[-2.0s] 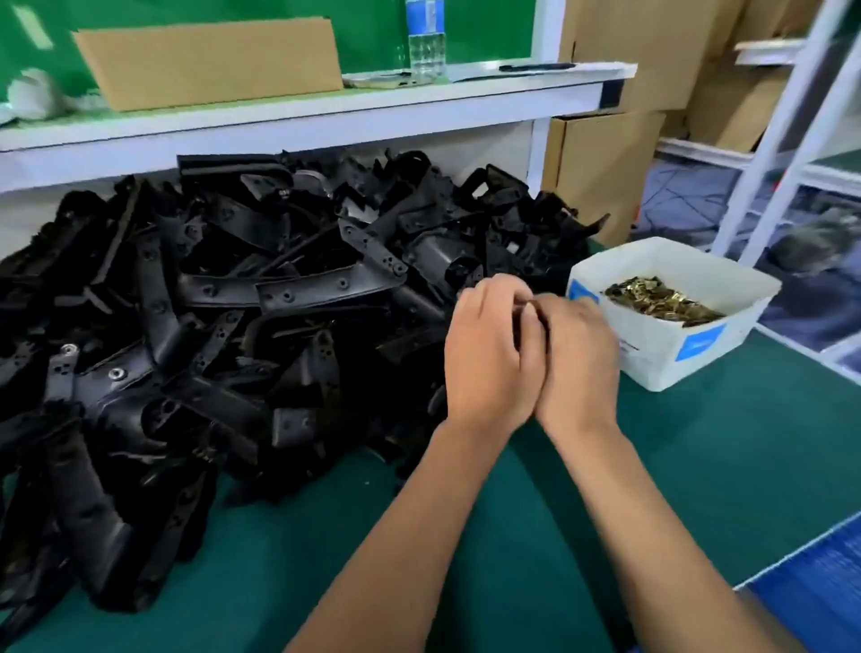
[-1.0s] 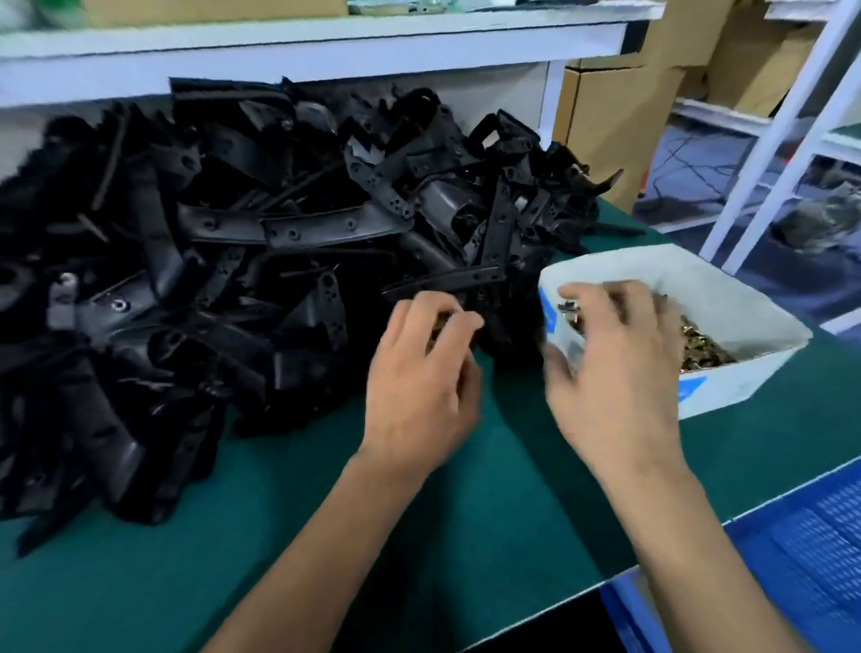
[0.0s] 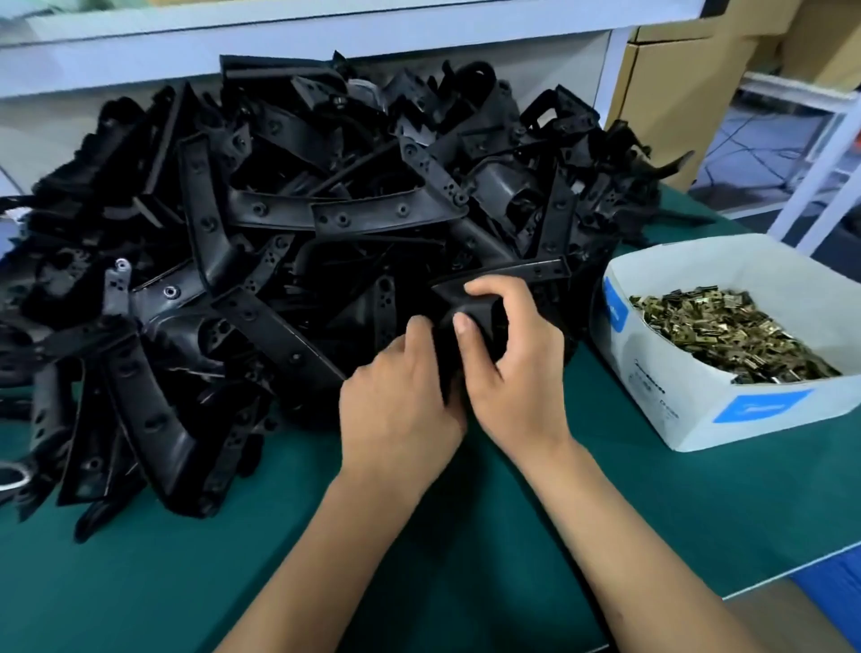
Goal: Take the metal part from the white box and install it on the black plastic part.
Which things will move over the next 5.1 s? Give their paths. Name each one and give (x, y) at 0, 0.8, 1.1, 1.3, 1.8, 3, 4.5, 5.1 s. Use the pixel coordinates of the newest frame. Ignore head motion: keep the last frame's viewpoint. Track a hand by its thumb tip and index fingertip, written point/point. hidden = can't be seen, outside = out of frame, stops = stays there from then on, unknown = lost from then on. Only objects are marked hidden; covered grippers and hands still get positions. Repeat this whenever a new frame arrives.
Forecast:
black plastic bracket: (474, 316) (602, 292) (606, 289) (597, 281) (405, 296) (353, 380) (351, 386) (352, 376)
brass metal clip: hidden hidden hidden hidden (451, 363) hidden (381, 383) (377, 387)
left hand: (457, 365)/(431, 352) (580, 308)/(575, 228) (578, 304)/(575, 226) (581, 298)/(566, 225) (418, 318)/(401, 285) (337, 402)/(342, 320) (391, 426)/(339, 321) (381, 423)/(331, 330)
right hand: (469, 312)/(475, 287) (670, 310)/(645, 306) (651, 295)/(632, 301) (664, 287)/(647, 287) (463, 367)/(464, 367) (380, 369)/(369, 374) (394, 385)/(379, 375) (386, 389)/(377, 383)

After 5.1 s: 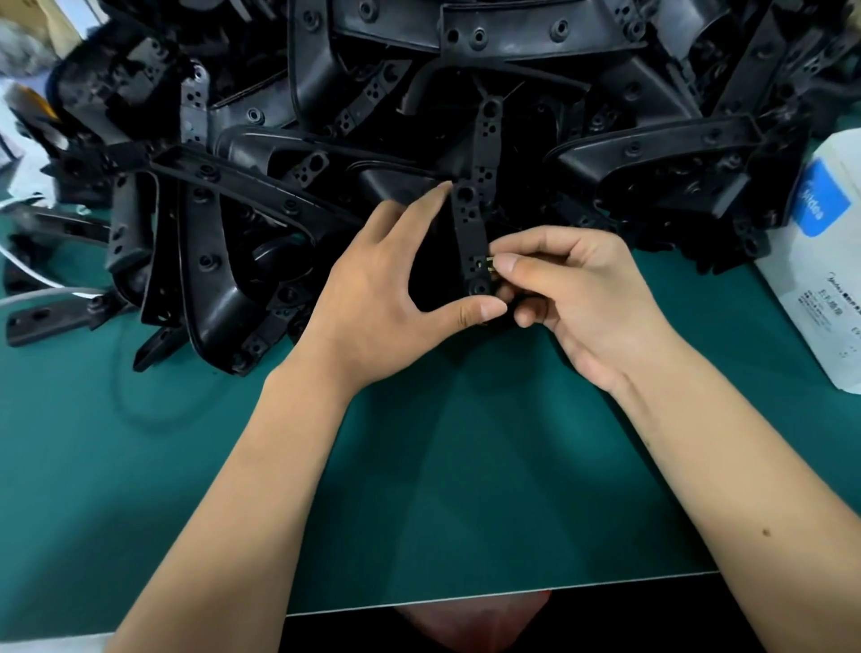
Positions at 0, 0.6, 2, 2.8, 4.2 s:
black plastic bracket: (465, 242) (466, 243) (439, 248) (470, 255) (492, 269)
brass metal clip: (490, 261) (493, 263) (449, 272) (478, 283) (499, 293)
brass metal clip: hidden hidden (479, 319) (507, 248) (504, 244)
left hand: (500, 299)/(442, 186) (501, 303)/(442, 184) (473, 311)/(429, 180) (502, 321)/(461, 195) (518, 334)/(483, 199)
right hand: (498, 266)/(493, 256) (504, 267)/(511, 247) (509, 279)/(501, 287) (513, 245)/(514, 237) (514, 246)/(521, 233)

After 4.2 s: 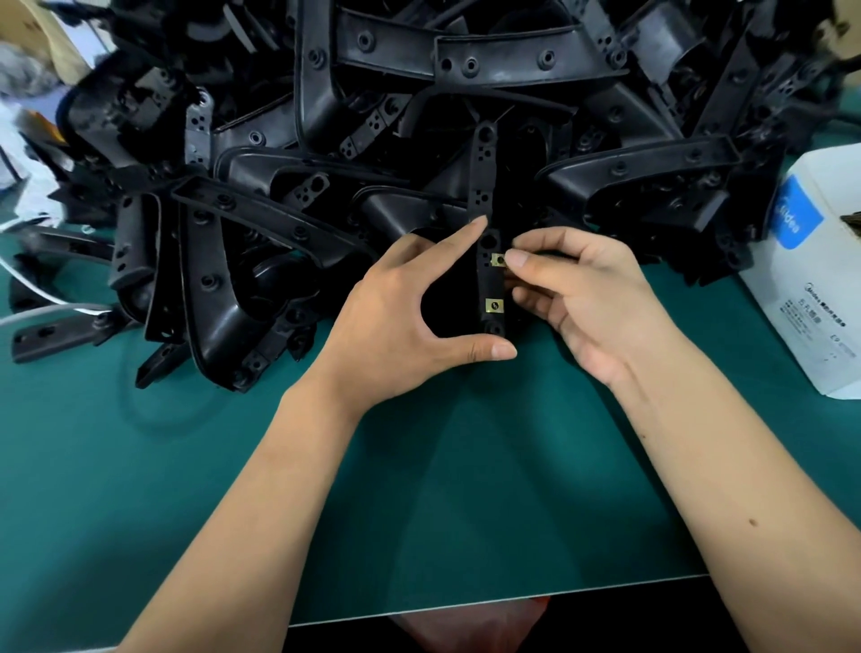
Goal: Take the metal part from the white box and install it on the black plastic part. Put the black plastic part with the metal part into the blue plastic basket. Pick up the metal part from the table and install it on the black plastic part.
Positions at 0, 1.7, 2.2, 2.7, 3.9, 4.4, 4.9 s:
black plastic bracket: (487, 283) outside outside (802, 582) (802, 582) hidden hidden
handful of brass clips: hidden hidden hidden hidden hidden (481, 310) (486, 329)
left hand: (512, 345)/(477, 217) outside outside outside (602, 111)/(620, 111) (440, 218)/(442, 209) (489, 180)/(463, 132)
right hand: (507, 260)/(514, 248) outside outside outside (619, 196)/(593, 193) (434, 340)/(439, 302) (463, 297)/(452, 290)

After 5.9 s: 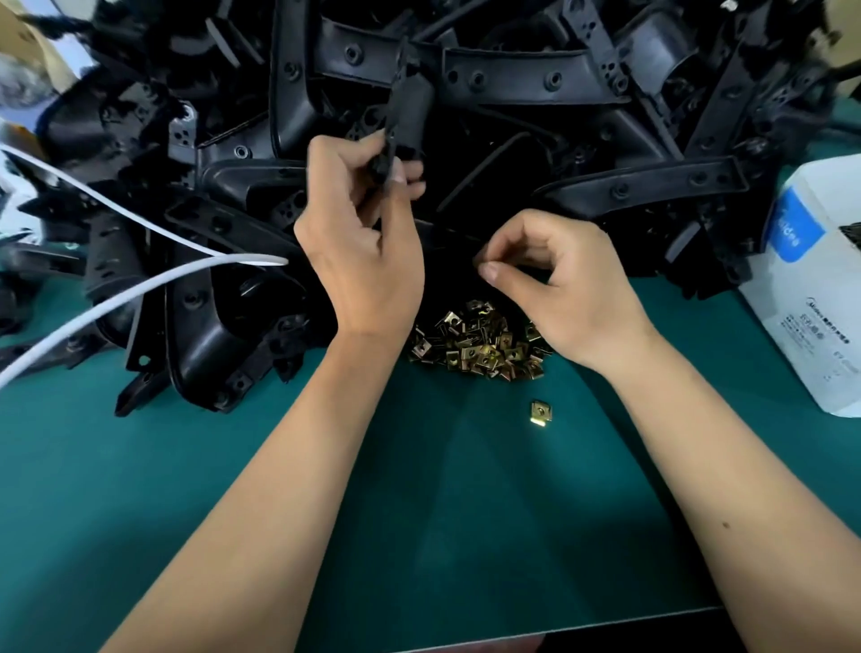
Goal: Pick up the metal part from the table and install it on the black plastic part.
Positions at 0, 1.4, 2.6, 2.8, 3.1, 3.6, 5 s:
black plastic bracket: (408, 114) (474, 200) (441, 224) (440, 240) (438, 243) (436, 237) (431, 235)
brass metal clip: (478, 261) hidden (464, 261) (456, 275) (453, 278) (453, 269) (431, 263)
left hand: (377, 165)/(375, 154) (428, 222)/(445, 142) (406, 195)/(398, 169) (388, 188)/(386, 178) (379, 180)/(383, 178) (372, 174)/(379, 175) (371, 175)/(373, 168)
right hand: (486, 273)/(488, 268) (466, 226)/(481, 251) (471, 278)/(468, 258) (461, 290)/(457, 274) (459, 292)/(456, 280) (460, 281)/(454, 271) (453, 332)/(461, 321)

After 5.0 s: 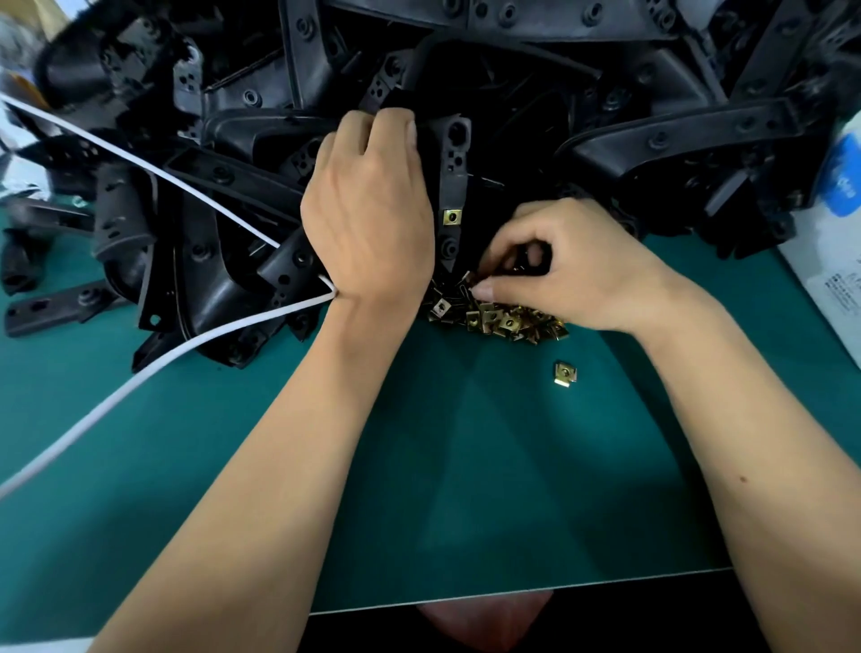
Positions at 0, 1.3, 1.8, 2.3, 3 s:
black plastic bracket: (453, 186) (471, 173) (471, 192) (471, 198) (479, 210)
brass metal clip: (452, 217) hidden (466, 237) (469, 242) (470, 250)
brass metal clip: (470, 283) hidden (492, 199) (488, 192) (476, 198)
left hand: (391, 116)/(391, 112) (455, 123)/(420, 105) (433, 141)/(423, 120) (435, 142)/(428, 124) (447, 141)/(435, 125)
right hand: (474, 290)/(482, 280) (472, 219)/(490, 229) (505, 196)/(494, 209) (501, 199)/(493, 188) (485, 202)/(486, 214)

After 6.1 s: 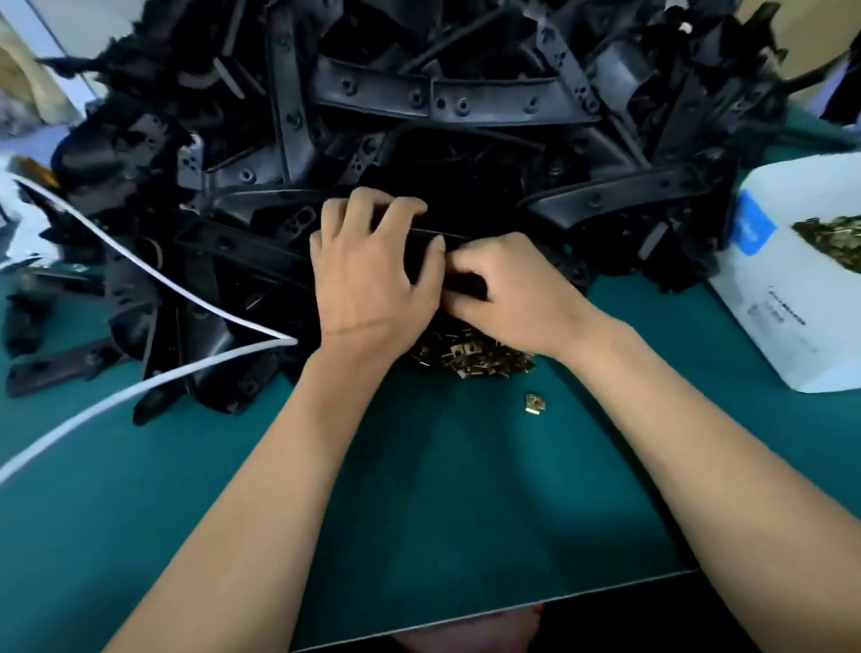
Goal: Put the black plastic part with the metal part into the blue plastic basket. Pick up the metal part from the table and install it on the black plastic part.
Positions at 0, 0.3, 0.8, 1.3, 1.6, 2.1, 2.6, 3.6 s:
black plastic bracket: hidden (431, 267) (414, 175) (424, 224) (411, 305) (391, 328) (390, 327) (395, 332)
brass metal clip: hidden hidden (457, 302) (472, 293) (471, 272) (461, 286) (449, 264) (458, 281)

